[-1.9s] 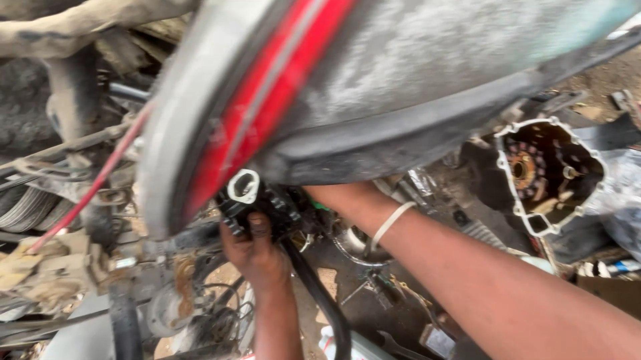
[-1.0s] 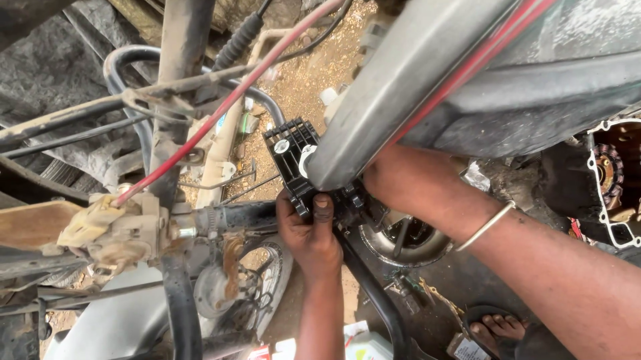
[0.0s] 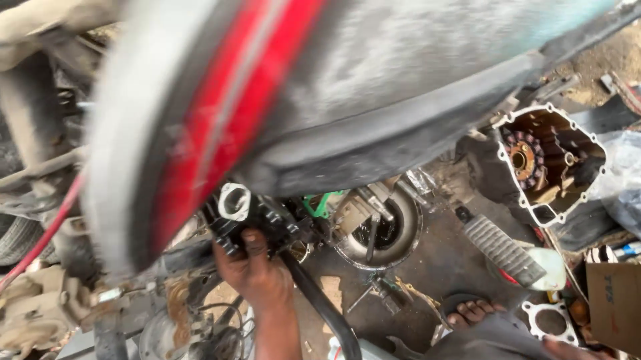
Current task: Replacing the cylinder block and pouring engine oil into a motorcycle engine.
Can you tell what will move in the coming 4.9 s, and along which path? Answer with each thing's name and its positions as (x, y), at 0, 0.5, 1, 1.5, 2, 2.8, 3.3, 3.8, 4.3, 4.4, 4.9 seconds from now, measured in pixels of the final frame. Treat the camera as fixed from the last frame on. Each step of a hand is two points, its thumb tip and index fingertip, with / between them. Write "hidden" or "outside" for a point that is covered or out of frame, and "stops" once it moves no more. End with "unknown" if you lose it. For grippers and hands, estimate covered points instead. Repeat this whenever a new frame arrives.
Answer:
black finned cylinder block: (252, 218) (253, 218) (259, 214) (262, 213) (257, 205) (260, 208) (259, 205) (266, 210) (251, 188) (248, 194) (251, 202)
left hand: (253, 230)/(233, 209) (255, 229)/(241, 211) (259, 225)/(239, 209) (260, 222)/(240, 205) (256, 215)/(239, 201) (273, 210)/(253, 189) (271, 208)/(253, 191) (285, 216)/(256, 199) (291, 201)/(251, 183) (270, 213)/(199, 186) (207, 217)/(253, 191)
right hand: (556, 348)/(552, 322) (315, 205)/(314, 202) (306, 189)/(308, 185) (305, 196)/(307, 185) (305, 205)/(303, 196) (306, 210)/(293, 185) (300, 240)/(302, 199) (252, 190)/(291, 183) (243, 174)/(254, 155) (247, 165)/(271, 142) (236, 187)/(277, 161)

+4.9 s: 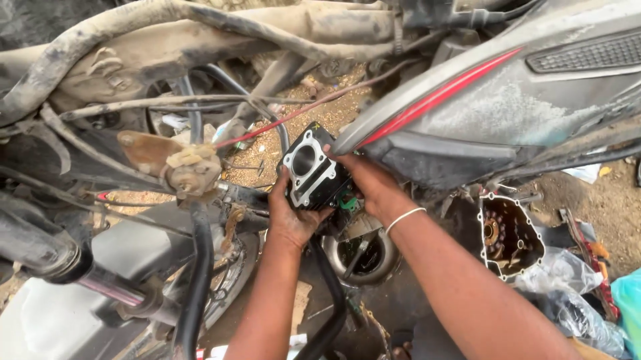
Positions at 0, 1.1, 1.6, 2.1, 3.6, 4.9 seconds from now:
black finned cylinder block: (314, 170) (308, 167) (311, 169) (315, 168) (316, 165) (330, 174)
left hand: (284, 166)/(310, 167) (282, 172)/(305, 166) (285, 169)/(304, 163) (288, 164)/(305, 163) (283, 164)/(297, 160) (297, 166)/(309, 165)
right hand: (325, 150)/(339, 153) (317, 152)/(328, 154) (321, 151)/(329, 151) (327, 145)/(341, 142) (371, 208)/(372, 219) (379, 213)/(394, 217)

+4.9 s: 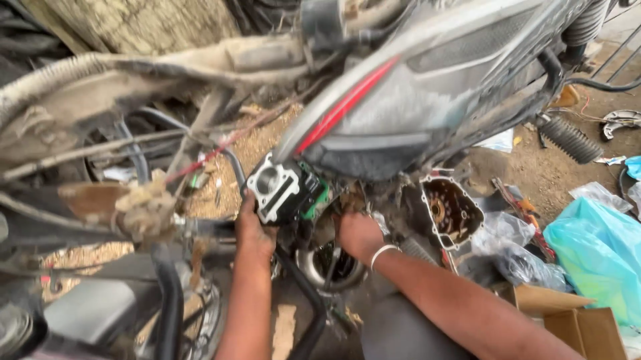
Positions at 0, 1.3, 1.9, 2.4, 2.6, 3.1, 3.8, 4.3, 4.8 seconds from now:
black finned cylinder block: (282, 190) (273, 193) (274, 194) (268, 201) (270, 198) (295, 192) (294, 199) stops
left hand: (249, 189)/(262, 186) (251, 187)/(258, 179) (255, 191)/(264, 182) (247, 196)/(256, 192) (247, 192)/(258, 187) (307, 209)/(261, 169) (310, 201)/(274, 166) (309, 196)/(270, 168) (308, 201)/(273, 172)
right hand: (336, 216)/(350, 216) (339, 210)/(341, 216) (339, 209)/(340, 225) (341, 219)/(346, 236) (338, 221)/(345, 235) (342, 212)/(345, 229) (340, 208)/(340, 225) (340, 211)/(345, 233) (338, 214)/(343, 232)

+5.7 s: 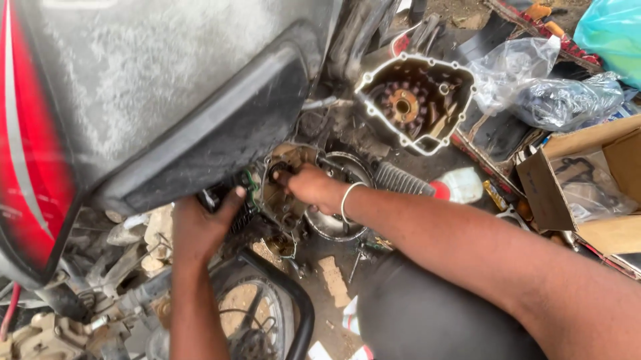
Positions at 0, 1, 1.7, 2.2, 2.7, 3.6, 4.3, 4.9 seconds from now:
black finned cylinder block: (226, 200) (228, 203) (240, 201) (226, 197) (213, 171) (226, 203) (220, 187) (212, 177)
left hand: (245, 192)/(221, 177) (228, 188)/(210, 163) (230, 195)/(212, 173) (230, 219)/(192, 180) (229, 210)/(199, 167) (235, 213)/(225, 183) (236, 209)/(198, 175) (233, 209)/(170, 158)
right hand: (276, 172)/(286, 188) (295, 196)/(306, 196) (310, 199)/(310, 198) (297, 175)/(302, 189) (137, 284)/(164, 262) (163, 218)/(175, 207) (143, 213)/(157, 200) outside/(322, 327)

